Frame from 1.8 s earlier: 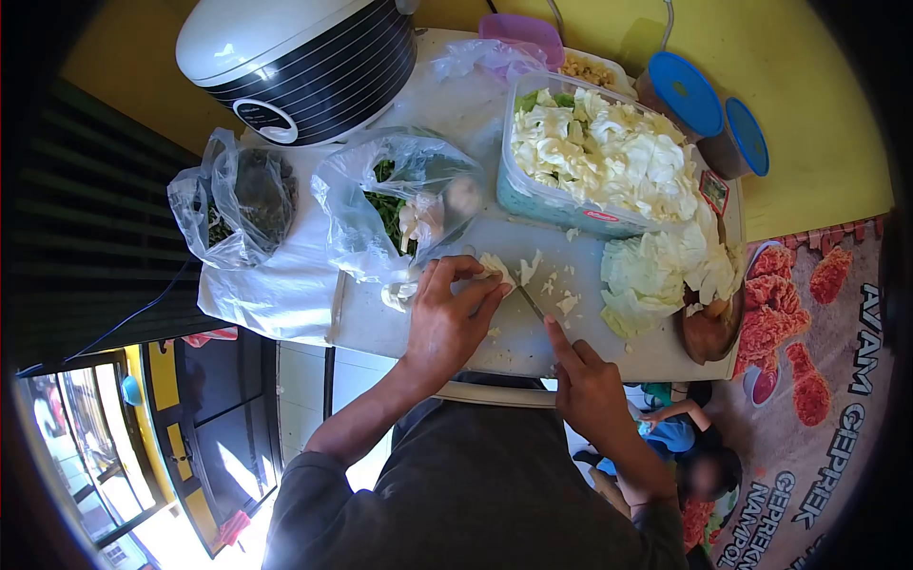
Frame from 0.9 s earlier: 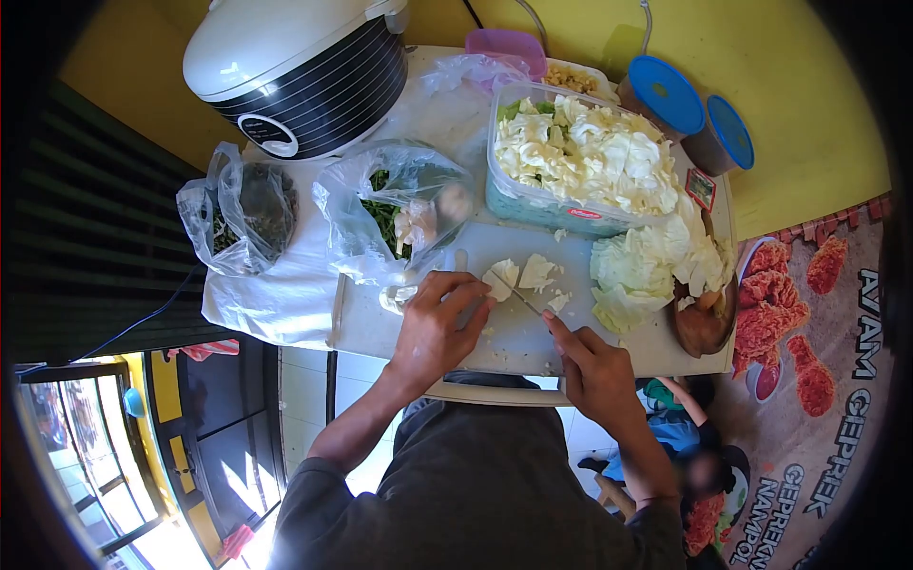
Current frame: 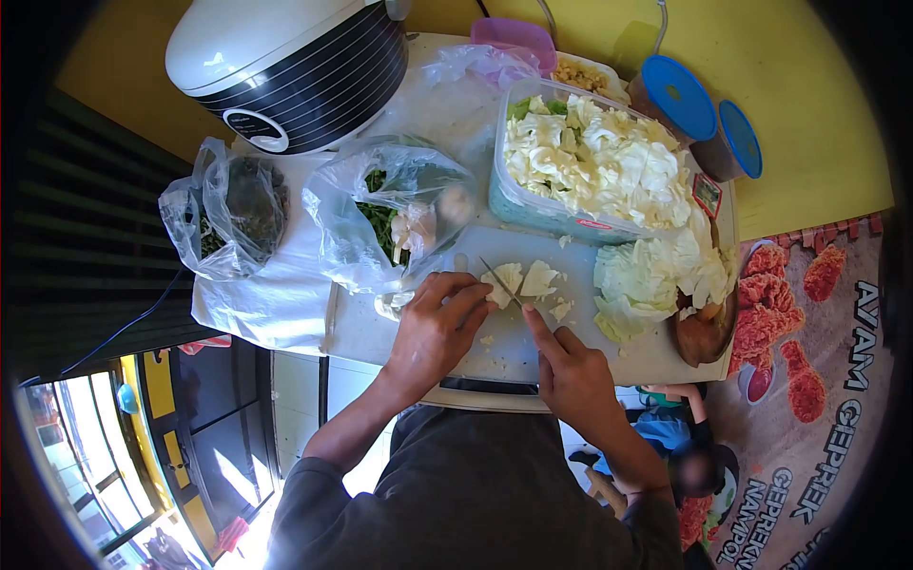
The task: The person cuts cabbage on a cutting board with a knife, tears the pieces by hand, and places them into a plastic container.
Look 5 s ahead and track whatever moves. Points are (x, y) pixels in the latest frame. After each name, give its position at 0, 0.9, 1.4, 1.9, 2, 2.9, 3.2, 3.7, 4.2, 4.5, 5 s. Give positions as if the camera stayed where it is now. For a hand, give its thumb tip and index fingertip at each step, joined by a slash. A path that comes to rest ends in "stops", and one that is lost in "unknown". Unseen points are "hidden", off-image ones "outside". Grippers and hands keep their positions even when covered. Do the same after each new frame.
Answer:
black-handled kitchen knife: (516, 301) (579, 311) (623, 305) (615, 299) (628, 300) (626, 315) (627, 312) (611, 286) (616, 261) (618, 250) (634, 239)
small cabbage chunk: (501, 284) (529, 286) (556, 326) (551, 321) (550, 322) (554, 331) (547, 332) (553, 319) (550, 302) (551, 293) (570, 290)
left hand: (490, 309)/(490, 289) (532, 302)/(532, 275) (535, 341)/(552, 309) (531, 324)/(547, 296) (531, 328)/(548, 304) (534, 332)/(546, 315) (530, 328)/(542, 313) (535, 324)/(540, 293) (532, 310)/(534, 268) (529, 302)/(536, 266) (508, 275)/(514, 231)
right hand: (543, 355)/(529, 305) (576, 350)/(582, 324) (562, 328)/(576, 315) (550, 330)/(572, 321) (552, 330)/(573, 319) (553, 340)/(555, 317) (548, 336)/(548, 310) (538, 338)/(551, 296) (539, 324)/(557, 278) (547, 308)/(557, 272) (565, 299)/(572, 271)

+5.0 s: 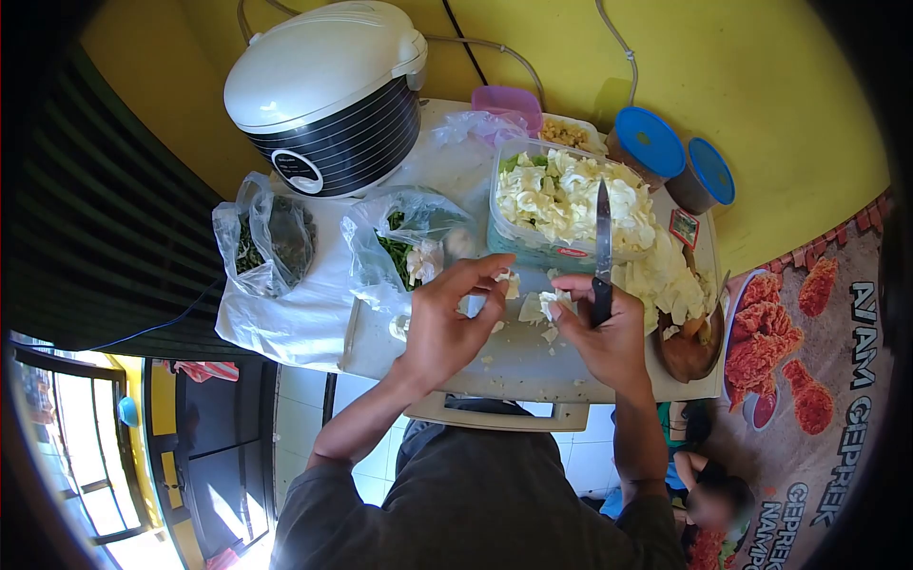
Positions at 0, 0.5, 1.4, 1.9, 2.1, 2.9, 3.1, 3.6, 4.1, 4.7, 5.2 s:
black-handled kitchen knife: (602, 256) (593, 134) (564, 322) (561, 314) (525, 286) (541, 317) (523, 308) (612, 177) (683, 249) (639, 341) (605, 354)
small cabbage chunk: (552, 301) (561, 164) hidden hidden hidden hidden hidden hidden hidden hidden hidden
flat cut cabbage piece: (532, 308) (532, 308) (540, 310) (506, 308) (495, 302) (502, 323) (505, 323) (530, 191) hidden hidden hidden
long pale cabbage leaf: hidden hidden hidden hidden hidden hidden hidden hidden hidden (620, 357) (560, 370)
left hand: (501, 289)/(504, 254) (539, 170)/(537, 155) (501, 326)/(496, 312) (512, 322)/(510, 296) (499, 314)/(497, 288) (502, 336)/(506, 302) (501, 335)/(508, 302) (536, 214)/(531, 175) (550, 224)/(523, 165) (547, 219)/(522, 165) (561, 381)/(576, 316)
right hand: (549, 310)/(553, 287) (577, 169)/(587, 171) (540, 318)/(544, 308) (540, 309)/(542, 290) (546, 312)/(547, 277) (538, 345)/(547, 320) (531, 335)/(539, 317) (578, 209)/(584, 193) (646, 268)/(634, 255) (629, 370)/(640, 356) (578, 370)/(588, 361)

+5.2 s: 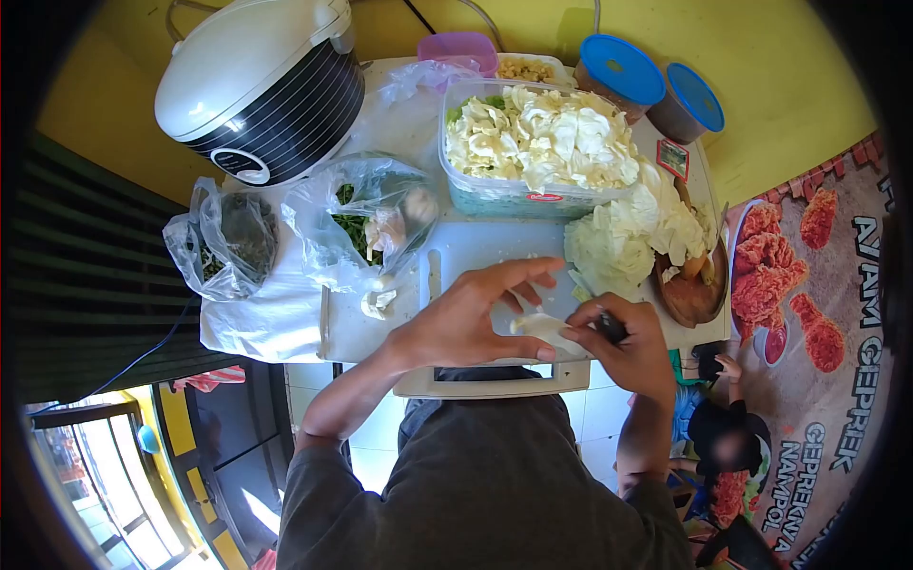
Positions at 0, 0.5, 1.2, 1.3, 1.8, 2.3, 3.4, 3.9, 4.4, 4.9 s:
black-handled kitchen knife: (596, 309) (542, 271) (509, 295) (508, 293) (506, 293) (523, 293) (499, 305) (487, 298) (522, 319) (539, 285)
long pale cabbage leaf: (546, 332) (487, 291) (476, 275) (475, 274) (475, 274) (478, 274) (480, 268) (482, 267) (486, 266) (492, 270)
left hand: (547, 346)/(557, 270) (481, 302)/(476, 283) (453, 316)/(472, 291) (456, 316)/(475, 289) (461, 319)/(473, 288) (465, 313)/(472, 284) (457, 293)/(452, 288) (456, 291)/(454, 282) (449, 292)/(441, 277) (477, 293)/(479, 266)
right hand: (566, 331)/(578, 319) (529, 295)/(536, 279) (537, 342)/(519, 297) (534, 343)/(517, 297) (541, 343)/(516, 297) (554, 343)/(537, 300) (525, 356)/(511, 310) (517, 348)/(495, 301) (558, 363)/(537, 327) (563, 330)/(550, 291)

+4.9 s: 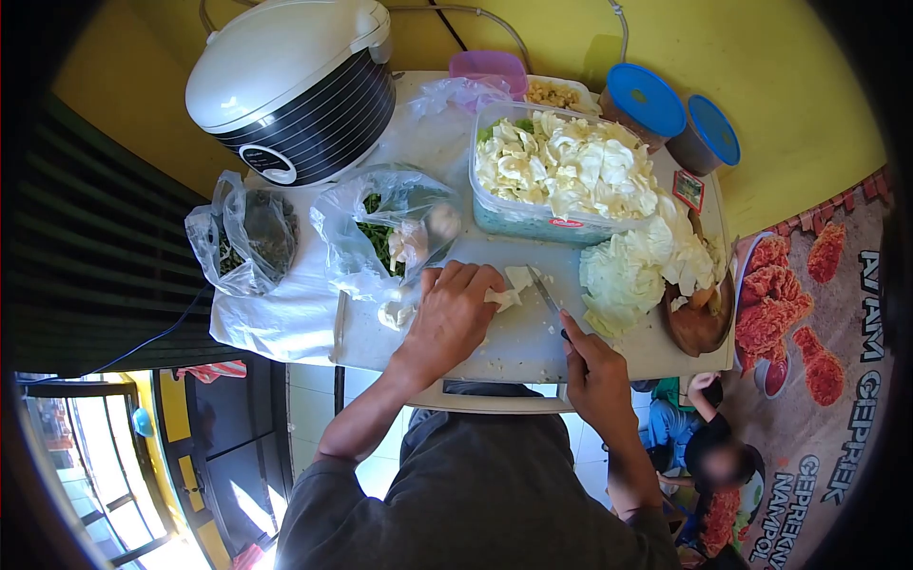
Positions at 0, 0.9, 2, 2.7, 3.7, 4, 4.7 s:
black-handled kitchen knife: (553, 306) (560, 304) (734, 273) (769, 259) (556, 277) stops
long pale cabbage leaf: (509, 289) (513, 143) hidden hidden hidden hidden hidden
crumpled cabbage leaf: hidden hidden (693, 269) (702, 275) (525, 311) (532, 323) (509, 301)
left hand: (493, 311)/(497, 284) (523, 147)/(510, 111) (506, 311)/(489, 229) (519, 328)/(523, 278) (507, 318)/(514, 274) (523, 347)/(525, 298) (505, 329)/(502, 297)
right hand: (572, 352)/(563, 313) (571, 348)/(567, 307) (720, 286)/(726, 267) (717, 279)/(723, 259) (539, 304)/(544, 311) (535, 310)/(527, 309) (528, 309)/(537, 273)

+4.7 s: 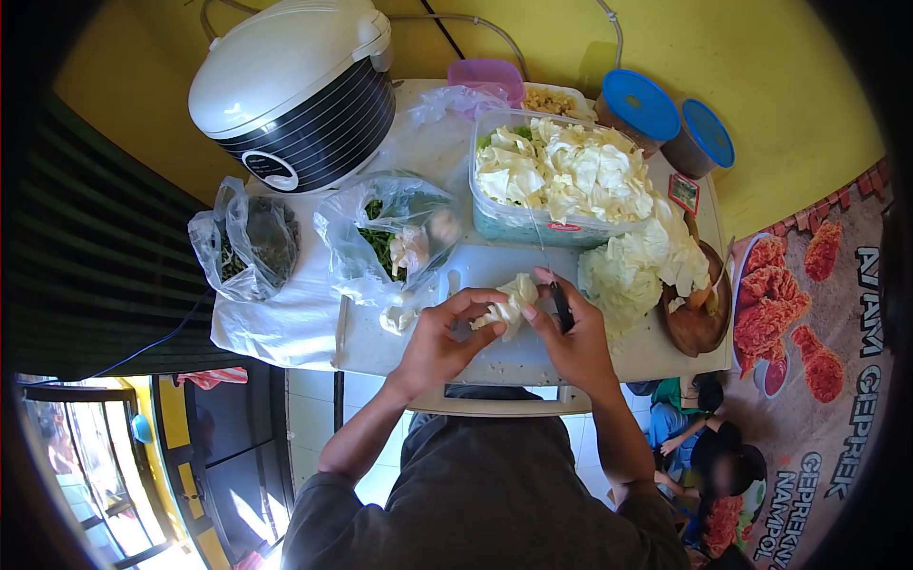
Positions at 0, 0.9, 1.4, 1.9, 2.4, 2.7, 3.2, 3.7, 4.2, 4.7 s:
black-handled kitchen knife: (551, 278) (520, 317) (520, 312) (519, 304) (554, 328) (549, 320) (546, 326) (514, 325) (504, 307) (502, 318)
crumpled cabbage leaf: (509, 305) (507, 299) (509, 296) (509, 299) (495, 295) (493, 294) (503, 298) (509, 292) stops
left hand: (506, 332)/(503, 301) (500, 317)/(487, 302) (501, 315)/(489, 306) (501, 312)/(489, 301) (491, 310)/(486, 287) (497, 301)/(489, 280) (479, 320)/(488, 301) (494, 318)/(486, 308) stops
right hand: (528, 312)/(537, 277) (542, 368)/(530, 322) (542, 369)/(526, 316) (544, 354)/(529, 307) (581, 375)/(569, 335) (572, 367)/(564, 327) (563, 372)/(560, 329) (532, 379)/(528, 327) (511, 379)/(513, 311) (516, 390)/(514, 328)

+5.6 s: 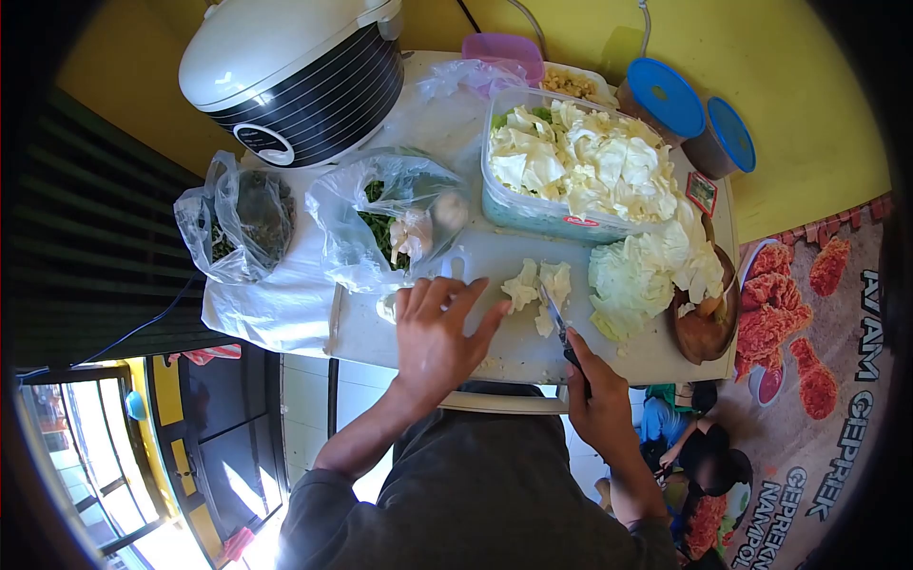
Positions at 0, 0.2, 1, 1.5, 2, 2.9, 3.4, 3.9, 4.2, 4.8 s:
black-handled kitchen knife: (559, 328) (556, 328) (528, 326) (523, 322) (534, 336) (556, 340) (541, 346) (586, 335) (591, 326) (578, 296)
crumpled cabbage leaf: (521, 286) (523, 283) (513, 292) (512, 290) (509, 295) (516, 304) (519, 130) (523, 111) stops
folded cabbage strip: (555, 292) (555, 292) (555, 292) (555, 292) (555, 292) (555, 292) (555, 292) (555, 292) (562, 278) (542, 332)
left hand: (494, 309)/(483, 285) (525, 301)/(515, 271) (500, 312)/(491, 301) (498, 307)/(491, 303) (490, 316)/(486, 290) (514, 320)/(516, 296) (528, 131)/(516, 118) (564, 179)/(546, 176) (556, 290)/(547, 279) (529, 341)/(537, 323)
right hand: (573, 371)/(571, 331) (568, 372)/(569, 329) (543, 378)/(540, 335) (539, 378)/(534, 332) (555, 391)/(548, 346) (564, 379)/(566, 339) (554, 385)/(554, 348) (588, 374)/(596, 336) (592, 366)/(599, 328) (545, 343)/(556, 334)

